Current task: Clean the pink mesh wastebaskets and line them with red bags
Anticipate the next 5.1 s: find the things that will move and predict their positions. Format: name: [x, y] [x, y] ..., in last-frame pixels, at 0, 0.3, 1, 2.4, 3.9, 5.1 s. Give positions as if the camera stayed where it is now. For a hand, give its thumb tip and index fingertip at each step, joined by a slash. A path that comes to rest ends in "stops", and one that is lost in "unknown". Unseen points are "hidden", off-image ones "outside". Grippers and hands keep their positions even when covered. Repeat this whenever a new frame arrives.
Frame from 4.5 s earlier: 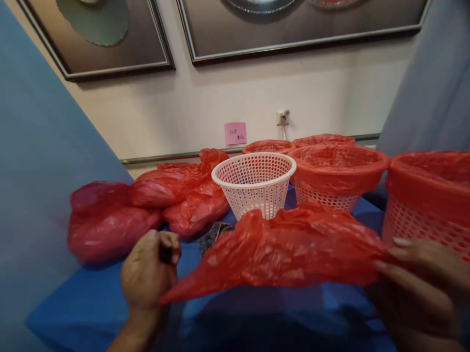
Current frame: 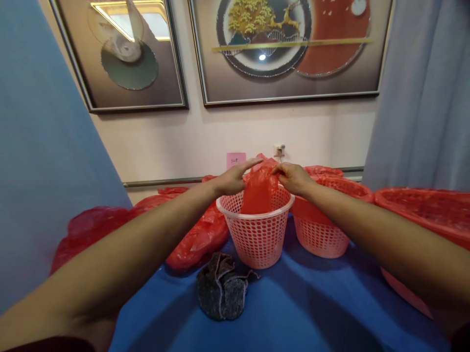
red plastic bag: [260, 186] [258, 182] [258, 186] [256, 193] [250, 200] [245, 203]
pale pink mesh wastebasket: [257, 227] [257, 227] [257, 227] [257, 227] [251, 237] [246, 238]
left hand: [246, 187]/[265, 166] [244, 199]/[250, 200] [219, 199]/[234, 185] [214, 220]/[217, 223] [213, 205]/[207, 208] [205, 211]/[208, 216]
right hand: [280, 176]/[270, 175] [287, 174]/[278, 172] [301, 180]/[290, 171] [294, 217]/[287, 214] [290, 219]/[278, 216] [274, 225]/[260, 218]

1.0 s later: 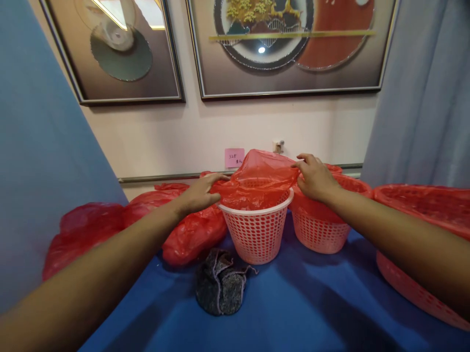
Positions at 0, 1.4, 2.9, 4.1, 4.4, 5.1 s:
red plastic bag: [257, 182] [255, 189] [249, 196] [245, 199] [244, 199] [242, 196]
pale pink mesh wastebasket: [256, 224] [256, 224] [249, 233] [245, 234] [243, 233] [241, 231]
left hand: [218, 195]/[233, 181] [212, 216]/[215, 219] [212, 200]/[205, 204] [203, 207]/[206, 212] [200, 208]/[205, 217] [211, 204]/[205, 205]
right hand: [301, 176]/[290, 166] [294, 213]/[286, 210] [289, 215]/[277, 212] [273, 221]/[259, 214] [242, 221]/[240, 217] [247, 221]/[242, 220]

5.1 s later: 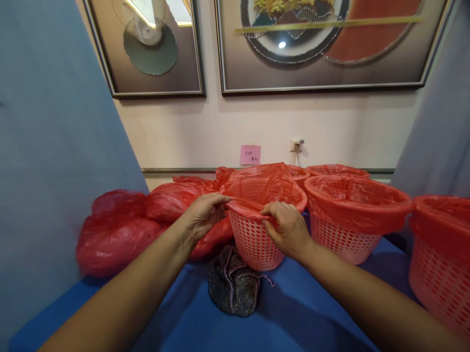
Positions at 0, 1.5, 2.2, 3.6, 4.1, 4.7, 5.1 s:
red plastic bag: [263, 193] [267, 196] [266, 198] [267, 203] [266, 202] [263, 195] [264, 195]
left hand: [231, 198]/[225, 198] [237, 201]/[229, 204] [220, 204]/[215, 201] [225, 211]/[229, 203] [228, 220]/[228, 218] [249, 202]/[237, 209] [231, 192]/[226, 203]
right hand: [267, 219]/[263, 217] [298, 226]/[290, 214] [297, 230]/[293, 222] [307, 232]/[300, 227] [273, 220]/[261, 215] [264, 220]/[257, 209] [259, 215]/[258, 210]

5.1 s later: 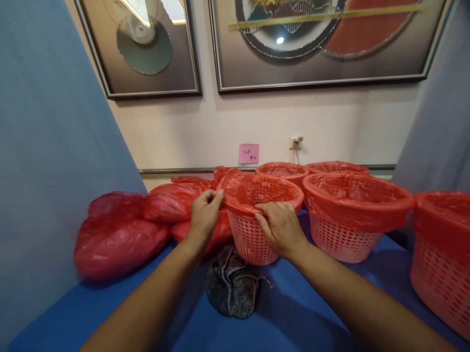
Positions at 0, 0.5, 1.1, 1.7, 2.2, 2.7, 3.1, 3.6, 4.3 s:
red plastic bag: [260, 196] [256, 199] [258, 203] [258, 205] [259, 206] [259, 207] [259, 210] [263, 208] [263, 211]
dark grey cleaning cloth: [233, 286] [233, 286] [233, 286] [233, 286] [233, 286] [233, 286] [233, 286] [233, 286] [208, 280]
left hand: [227, 193]/[222, 204] [214, 204]/[216, 208] [217, 209]/[216, 210] [213, 202]/[216, 201] [211, 207]/[205, 202] [232, 241]/[236, 241] [221, 219]/[225, 209] [228, 213]/[228, 206] [198, 292]/[205, 272]
right hand: [256, 216]/[254, 211] [262, 215]/[262, 215] [274, 222]/[281, 222] [272, 226]/[271, 215] [269, 226]/[265, 214] [274, 231]/[268, 212] [271, 229]/[268, 216] [270, 224]/[269, 215] [291, 269]/[286, 253]

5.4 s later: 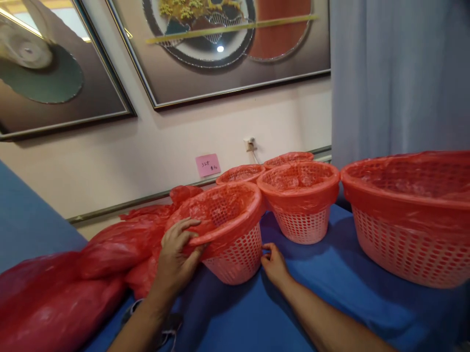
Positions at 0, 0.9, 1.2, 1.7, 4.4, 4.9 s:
left hand: [204, 239]/[200, 242] [204, 246]/[181, 229] [201, 260]/[180, 247] [201, 262]/[205, 254] unknown
right hand: [263, 258]/[261, 249] [266, 257]/[265, 247] [267, 257]/[265, 247] [266, 258]/[265, 249] [269, 244]/[266, 255] [269, 244]/[267, 255]

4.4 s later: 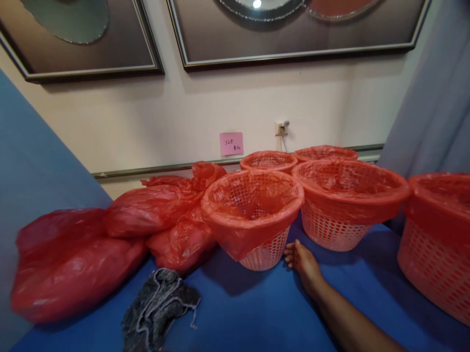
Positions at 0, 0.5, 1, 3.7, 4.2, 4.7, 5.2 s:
right hand: [295, 238]/[287, 247] [295, 239]/[287, 247] [296, 239]/[286, 248] [307, 203]/[326, 166] [305, 205]/[324, 167] [304, 204]/[316, 176] [288, 240]/[291, 224]

